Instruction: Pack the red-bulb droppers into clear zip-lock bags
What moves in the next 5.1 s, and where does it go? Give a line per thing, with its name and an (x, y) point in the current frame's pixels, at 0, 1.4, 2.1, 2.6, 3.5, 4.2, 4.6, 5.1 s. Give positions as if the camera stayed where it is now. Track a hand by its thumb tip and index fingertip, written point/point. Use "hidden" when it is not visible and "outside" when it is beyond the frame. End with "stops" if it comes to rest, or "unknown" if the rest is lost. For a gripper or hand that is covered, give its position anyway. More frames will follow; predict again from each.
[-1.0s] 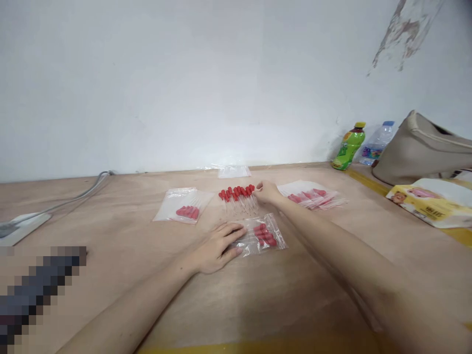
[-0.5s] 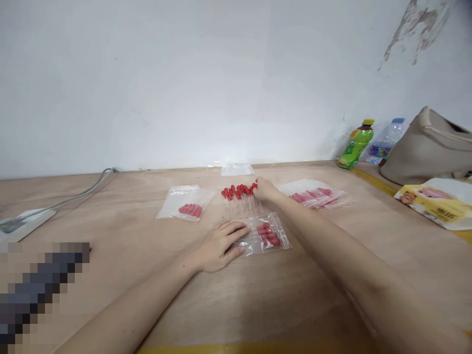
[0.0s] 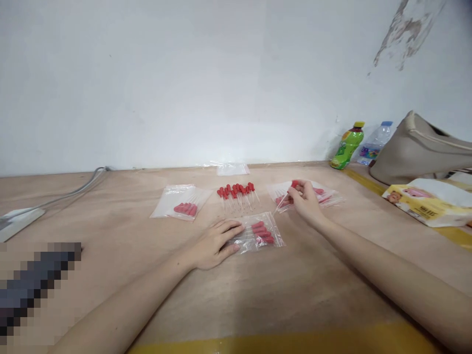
clear zip-lock bag: (255, 232) (255, 233) (255, 232) (256, 232) (283, 198) stops
clear zip-lock bag: hidden hidden hidden hidden (177, 200) (176, 178) (234, 229) (234, 230)
red-bulb dropper: (288, 195) (265, 220) (257, 223) (253, 224) hidden hidden hidden hidden
red-bulb dropper: hidden hidden hidden hidden hidden hidden (251, 192) (267, 181)
left hand: (239, 247)/(248, 229) (238, 247)/(248, 226) (239, 247)/(249, 226) (238, 246)/(249, 226) (162, 204)/(161, 197) (153, 190)/(157, 186) (220, 225)/(224, 215) (232, 245)/(241, 231)
right hand: (287, 187)/(291, 184) (275, 215)/(279, 216) (264, 218)/(267, 218) (264, 217)/(266, 221) (285, 196)/(295, 192) (260, 195)/(259, 193) (254, 196)/(254, 190) (265, 187)/(274, 166)

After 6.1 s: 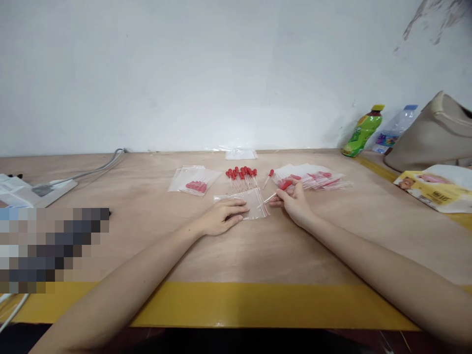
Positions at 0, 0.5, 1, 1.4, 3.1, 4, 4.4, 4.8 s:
red-bulb dropper: (276, 195) (276, 193) (261, 201) (259, 205) (251, 215) stops
red-bulb dropper: (268, 178) (268, 178) (268, 178) (268, 178) (267, 170) (263, 206) (255, 211) (249, 212)
right hand: (275, 190)/(285, 181) (284, 187)/(295, 180) (270, 200)/(273, 196) (267, 208)/(269, 203) (258, 170)/(269, 156) (273, 210)/(271, 208) (268, 213)/(265, 213) (268, 206)/(266, 211)

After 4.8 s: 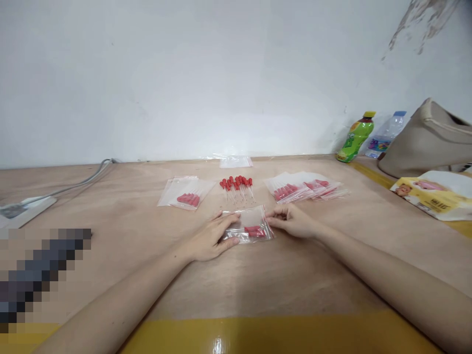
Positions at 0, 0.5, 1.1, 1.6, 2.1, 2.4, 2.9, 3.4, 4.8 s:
red-bulb dropper: hidden (248, 185) (285, 197) (263, 216) (260, 220) (251, 224) (246, 225) (246, 225) hidden
red-bulb dropper: hidden hidden hidden hidden hidden hidden (251, 186) hidden (258, 214)
left hand: (238, 241)/(244, 219) (238, 240)/(239, 229) (238, 240)/(245, 222) (238, 241)/(245, 217) unknown
right hand: (266, 221)/(264, 226) (245, 187)/(246, 174) (281, 194)/(293, 176) (273, 214)/(272, 210) (271, 222)/(269, 218) (263, 223)/(263, 223) (262, 192)/(260, 190) unknown

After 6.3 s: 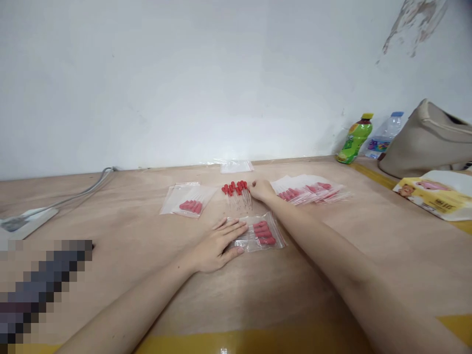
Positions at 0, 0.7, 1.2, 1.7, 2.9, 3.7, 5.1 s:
clear zip-lock bag: (256, 232) (256, 232) (256, 232) (255, 232) (255, 231) (285, 193) (283, 188)
red-bulb dropper: (253, 189) (292, 203) (285, 209) (266, 221) (255, 223) hidden hidden
right hand: (249, 187)/(250, 190) (299, 189)/(303, 188) (291, 201)/(296, 200) (274, 221)/(276, 218) (267, 206)/(268, 223) (288, 186)/(296, 180) (265, 200)/(280, 180)

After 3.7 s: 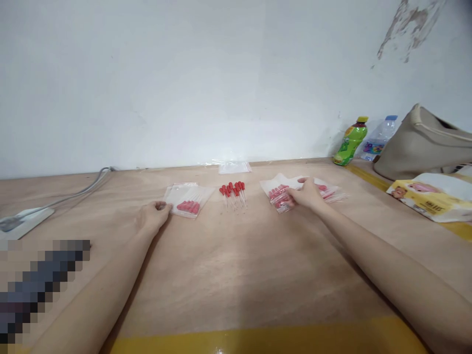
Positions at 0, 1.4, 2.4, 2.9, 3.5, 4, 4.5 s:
clear zip-lock bag: hidden (228, 221) (238, 228) (241, 229) (245, 227) (248, 227) (249, 228)
red-bulb dropper: hidden (270, 193) (258, 224) (250, 229) (252, 233) stops
right hand: (284, 188)/(292, 181) (261, 201)/(276, 181) (265, 229)/(262, 226) (261, 230)/(257, 229) (264, 217)/(273, 228) (242, 191)/(244, 191) (240, 187)/(242, 179)

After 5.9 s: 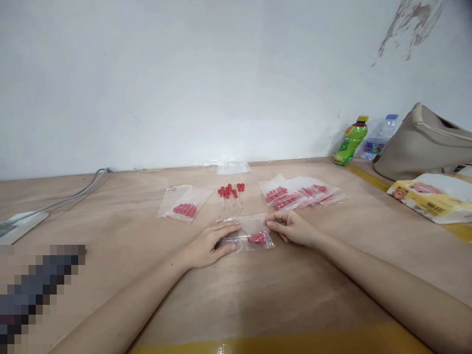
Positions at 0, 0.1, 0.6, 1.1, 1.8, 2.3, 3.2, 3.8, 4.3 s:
red-bulb dropper: (243, 193) (243, 193) (243, 193) (250, 203) (264, 221) (253, 231) (249, 233) stops
red-bulb dropper: hidden hidden hidden hidden (240, 193) (240, 193) (241, 193) (290, 201) (263, 220)
right hand: (265, 225)/(264, 227) (267, 223)/(266, 226) (244, 191)/(246, 193) unknown

